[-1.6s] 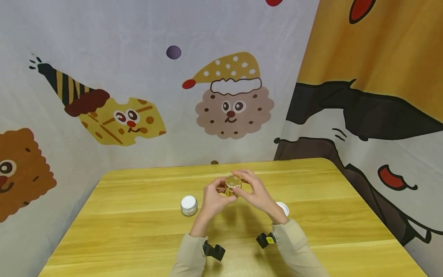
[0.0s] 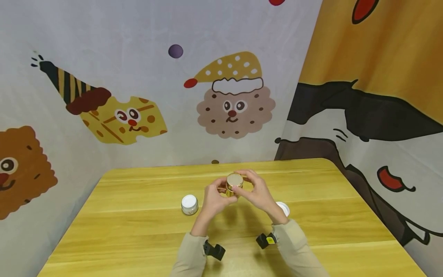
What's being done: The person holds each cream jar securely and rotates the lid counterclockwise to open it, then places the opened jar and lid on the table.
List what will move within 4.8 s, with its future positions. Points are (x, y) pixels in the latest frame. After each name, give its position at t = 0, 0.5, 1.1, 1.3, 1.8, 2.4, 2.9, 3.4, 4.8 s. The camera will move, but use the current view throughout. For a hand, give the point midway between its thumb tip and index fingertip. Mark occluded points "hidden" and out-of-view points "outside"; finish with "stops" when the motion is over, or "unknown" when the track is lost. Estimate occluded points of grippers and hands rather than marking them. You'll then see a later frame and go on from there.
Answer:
gold jar lid: (235, 181) (243, 178) (255, 182) (259, 183) (261, 185) (263, 186) (262, 189) (262, 196) (257, 208)
right hand: (236, 181) (244, 179) (256, 182) (259, 183) (262, 186) (262, 187) (260, 190) (259, 196) (253, 210)

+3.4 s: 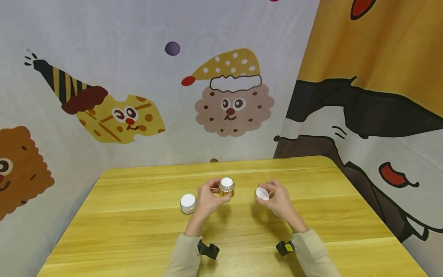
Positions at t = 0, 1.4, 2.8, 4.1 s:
small gold cream jar: (227, 187) (226, 187) (220, 195) (220, 204)
gold jar lid: (262, 194) (256, 206) stops
left hand: (229, 189) (228, 189) (222, 197) (222, 207)
right hand: (258, 194) (253, 208) stops

